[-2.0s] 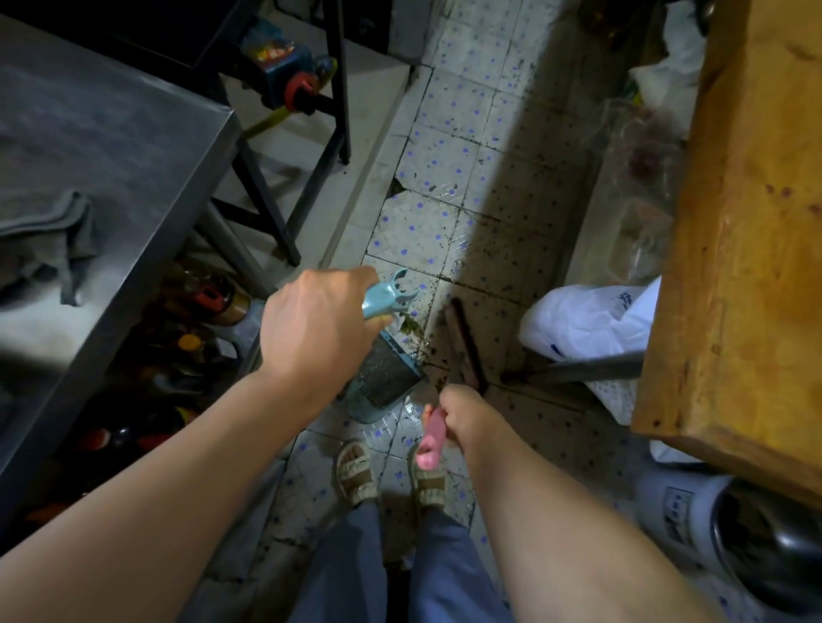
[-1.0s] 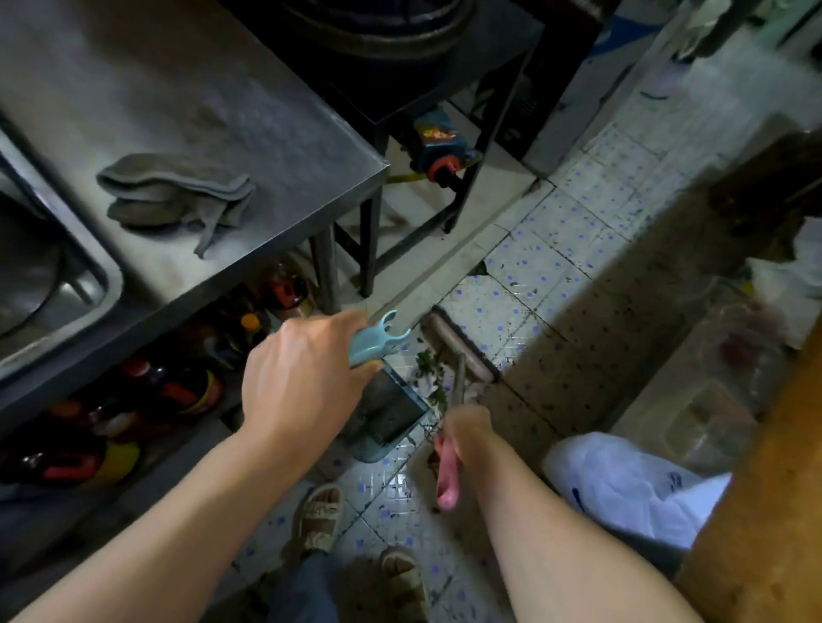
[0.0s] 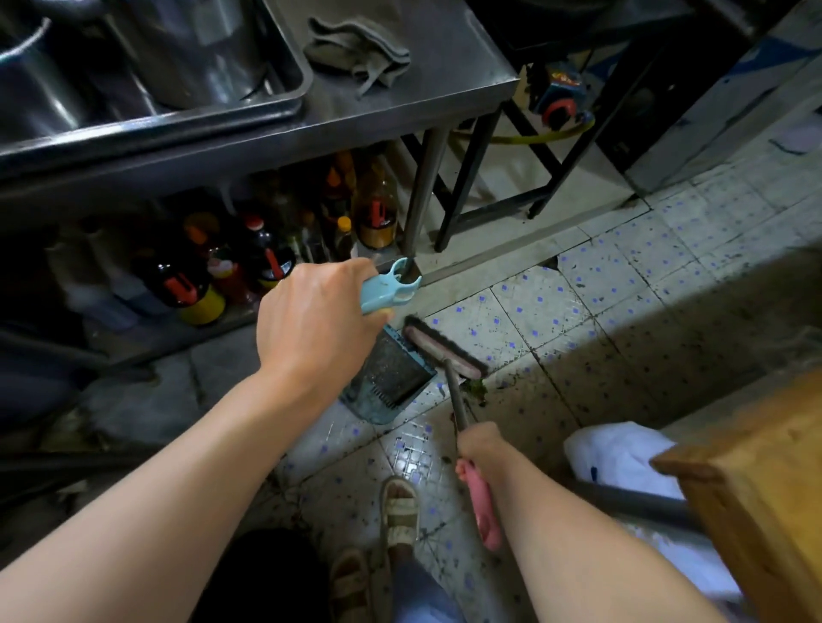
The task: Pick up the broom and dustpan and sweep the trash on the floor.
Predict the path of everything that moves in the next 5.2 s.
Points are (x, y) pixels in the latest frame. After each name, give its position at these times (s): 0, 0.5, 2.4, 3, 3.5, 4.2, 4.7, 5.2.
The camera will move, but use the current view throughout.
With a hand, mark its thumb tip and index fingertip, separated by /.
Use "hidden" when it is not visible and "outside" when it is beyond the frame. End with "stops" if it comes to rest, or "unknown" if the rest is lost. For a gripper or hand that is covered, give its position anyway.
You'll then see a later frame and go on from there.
pink-handled broom: (456, 396) (460, 407) (464, 484) (455, 560) (471, 546) (422, 516) (409, 513) (417, 485)
blue long-handled dustpan: (384, 370) (364, 435) (397, 552) outside outside outside outside outside
pile of vegetable scraps: (473, 385) (424, 396) (426, 447) (410, 569) (431, 534) (379, 529) (371, 526) (366, 506)
left hand: (389, 300)/(376, 281) (353, 358)/(336, 333) (399, 477)/(376, 464) (351, 621)/(330, 574) (363, 611)/(345, 570) (302, 592)/(275, 564) (298, 579)/(276, 542) (276, 558)/(257, 532)
right hand: (465, 444)/(464, 451) (481, 450)/(480, 451) (459, 525)/(449, 524) (449, 609)/outside (432, 575)/(411, 577) (411, 546)/(405, 554) (387, 535)/(380, 543) (412, 515)/(402, 525)

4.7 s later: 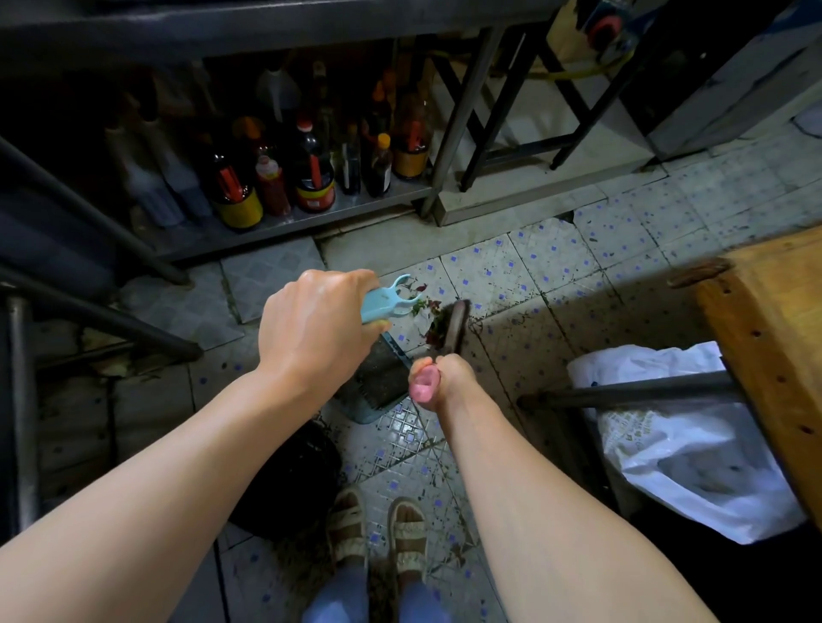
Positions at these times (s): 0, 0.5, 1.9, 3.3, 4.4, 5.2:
pink-handled broom: (452, 344) (460, 323) (488, 375) (439, 395) (444, 362) (435, 412)
blue long-handled dustpan: (375, 374) (366, 356) (415, 413) (408, 397) (377, 404) (366, 425)
pile of vegetable scraps: (433, 321) (429, 312) (449, 359) (413, 386) (394, 397) (385, 423)
white paper scrap: hidden hidden (437, 350) (407, 360) (370, 394) (356, 416)
left hand: (395, 310)/(376, 286) (379, 292)/(363, 276) (420, 351)/(405, 334) (406, 352)/(390, 339) (369, 351)/(354, 335) (354, 362)/(337, 342)
right hand: (431, 364)/(427, 364) (453, 350)/(446, 351) (507, 407)/(501, 410) (451, 425)/(444, 425) (456, 387)/(447, 389) (454, 433)/(449, 437)

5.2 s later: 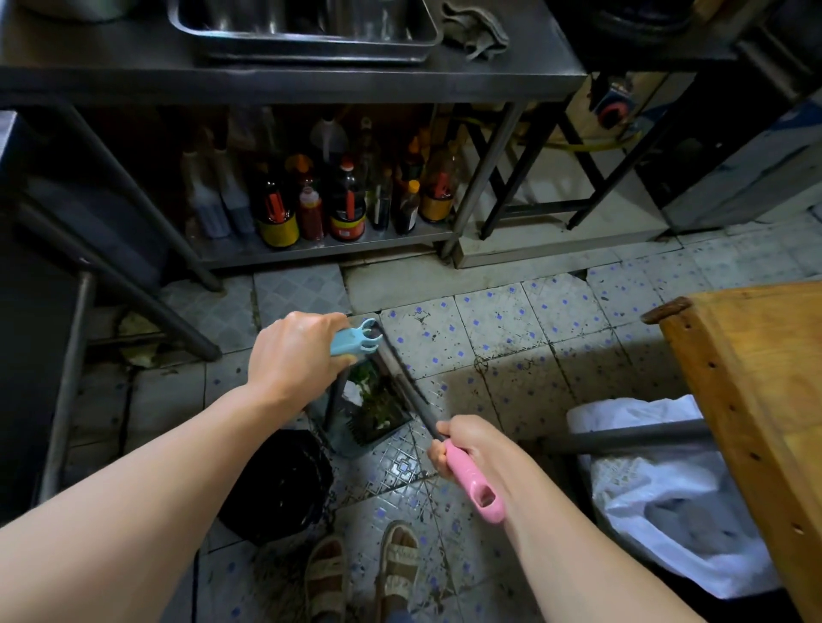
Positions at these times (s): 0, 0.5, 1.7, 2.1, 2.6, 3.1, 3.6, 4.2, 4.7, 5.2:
pink-handled broom: (424, 411) (411, 381) (423, 391) (408, 391) (403, 353) (413, 389) (436, 446) (446, 393) (437, 401) (471, 472)
blue long-handled dustpan: (360, 402) (328, 389) (323, 390) (302, 378) (279, 358) (303, 384) (297, 436) (363, 453) (422, 509) (425, 596)
pile of vegetable scraps: (376, 403) (345, 387) (343, 385) (320, 369) (294, 349) (316, 375) (314, 429) (376, 441) (429, 494) (438, 578)
white paper scrap: (352, 393) (323, 378) (317, 377) (295, 365) (266, 350) (290, 378) (284, 430) (346, 444) (408, 504) (412, 587)
left hand: (357, 347)/(346, 328) (329, 337)/(321, 319) (323, 331)/(311, 313) (295, 316)/(279, 300) (250, 319)/(226, 302) (272, 351)/(247, 336) (263, 392)/(239, 373) (330, 416)/(305, 399) (388, 474)/(361, 464) (403, 551)/(380, 534)
right hand: (438, 434)/(433, 435) (420, 408)/(409, 407) (443, 421)/(435, 425) (429, 416)/(421, 421) (418, 368)/(414, 368) (441, 412)/(441, 412) (460, 477)/(456, 481) (467, 412)/(465, 414) (459, 418)/(459, 423) (507, 503)/(507, 502)

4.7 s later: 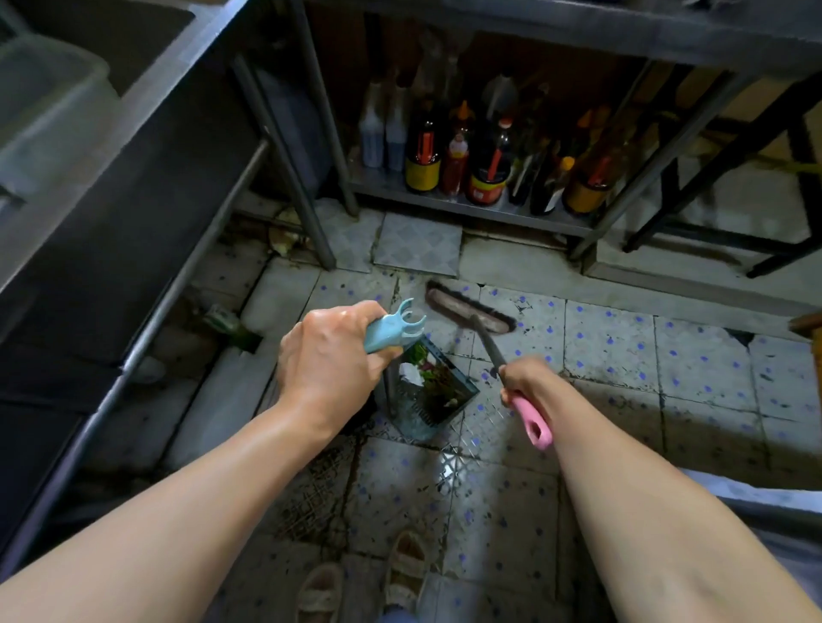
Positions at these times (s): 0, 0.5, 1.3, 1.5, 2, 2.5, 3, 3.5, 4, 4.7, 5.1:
pink-handled broom: (492, 349) (498, 432) (522, 477) (488, 474) (494, 445) (453, 507) (477, 497) (427, 524) (435, 523) (393, 574) (410, 606)
blue long-handled dustpan: (421, 385) (389, 453) (388, 552) (393, 549) (369, 539) (374, 535) (345, 570) (339, 571) (310, 591) (299, 611) outside
pile of vegetable scraps: (434, 376) (406, 445) (407, 542) (409, 538) (385, 531) (392, 532) (365, 562) (362, 565) (328, 585) (319, 610) outside
white paper scrap: (411, 374) (380, 437) (382, 532) (383, 530) (360, 521) (367, 516) (335, 551) (330, 549) (299, 566) (295, 585) outside
left hand: (404, 337)/(385, 318) (386, 401)/(373, 377) (387, 495)/(374, 467) (389, 492)/(373, 466) (363, 481)/(350, 453) (370, 472)/(356, 449) (333, 512)/(317, 485) (328, 517)/(313, 493) (300, 532)/(287, 509) (298, 541)/(284, 516) (269, 590)/(257, 547)
right hand: (507, 374)/(506, 381) (521, 479)/(523, 483) (535, 512)/(525, 517) (499, 514)/(491, 507) (509, 475)/(501, 471) (477, 530)/(467, 532) (495, 520)/(483, 519) (446, 548)/(437, 555) (453, 540)/(443, 558) (417, 603)/(404, 597) outside/(426, 620)

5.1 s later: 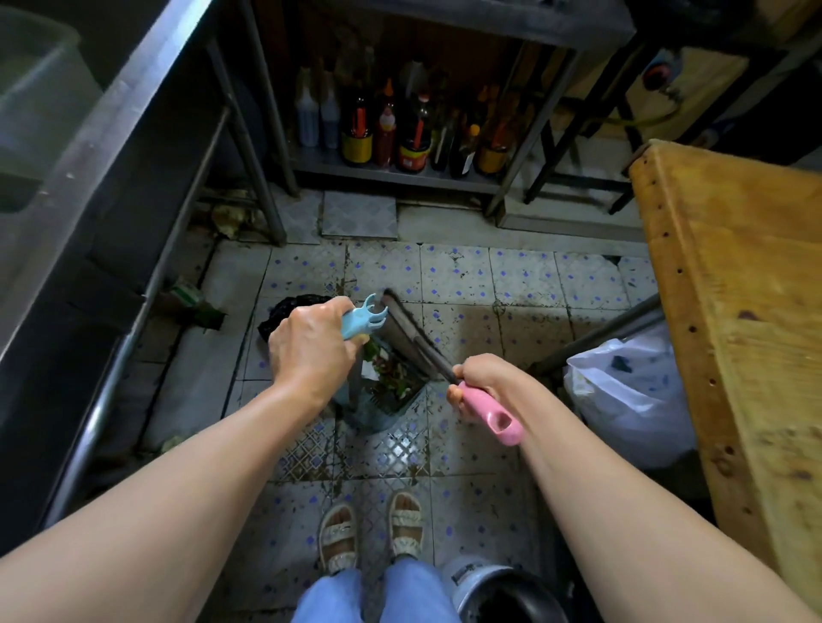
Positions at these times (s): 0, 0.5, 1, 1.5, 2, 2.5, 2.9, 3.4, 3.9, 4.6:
pink-handled broom: (442, 367) (500, 349) (498, 311) (412, 325) (356, 384) (370, 405) (364, 403) (357, 416) (357, 416) (360, 439)
blue long-handled dustpan: (378, 383) (407, 368) (416, 343) (223, 383) (56, 498) (134, 475) (179, 422) (176, 396) (201, 409) (194, 437)
pile of vegetable scraps: (393, 374) (428, 360) (441, 334) (260, 366) (93, 482) (158, 466) (190, 440) (212, 388) (238, 400) (238, 430)
white paper scrap: (370, 370) (399, 358) (406, 327) (208, 358) (34, 469) (104, 425) (143, 401) (178, 379) (211, 387) (209, 423)
left hand: (368, 327)/(353, 308) (389, 295)/(370, 273) (400, 242)/(360, 218) (203, 238)/(134, 194) (50, 382)/outside (150, 407)/(72, 370) (155, 447)/(118, 418) (165, 472)/(146, 463) (171, 504)/(175, 497) (178, 524)/(194, 533)
right hand: (463, 377)/(453, 374) (523, 360)/(520, 365) (518, 321)/(514, 324) (437, 338)/(435, 343) (382, 397)/(369, 400) (391, 412)/(385, 425) (380, 416)/(377, 428) (368, 432)/(371, 442) (368, 436)/(367, 446) (371, 464)/(371, 473)

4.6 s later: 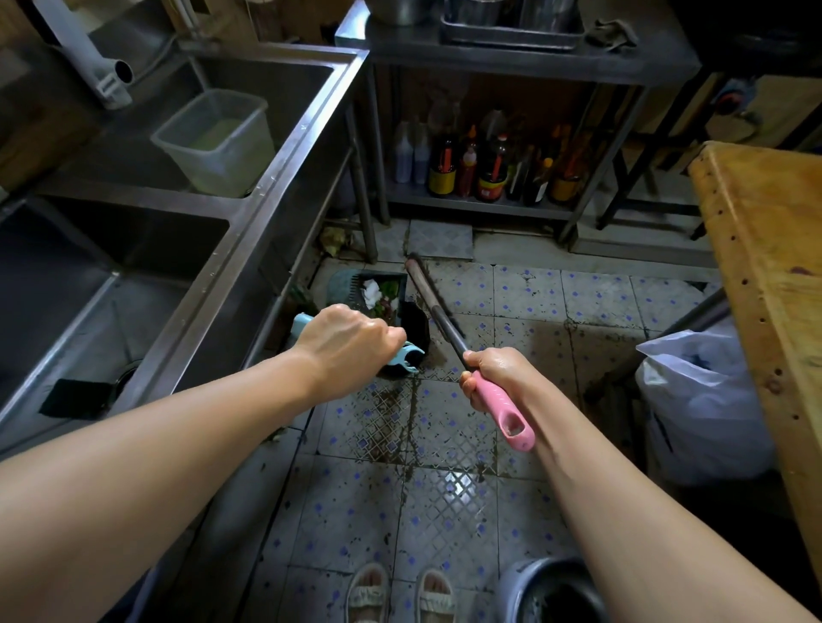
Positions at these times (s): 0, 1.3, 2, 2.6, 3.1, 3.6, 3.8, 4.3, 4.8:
blue long-handled dustpan: (362, 301) (363, 307) (364, 307) (367, 306) (366, 293) (367, 292) (367, 287) (370, 288) (374, 289)
white paper scrap: (371, 293) (377, 323) (384, 326) (395, 335) (401, 330) hidden hidden hidden hidden
left hand: (346, 358)/(359, 357) (336, 361)/(349, 368) (358, 347)/(370, 350) (358, 342)/(368, 345) (328, 349)/(343, 357) (342, 336)/(351, 344) (341, 347)/(354, 348) (366, 322)/(369, 331) (370, 335)/(375, 334)

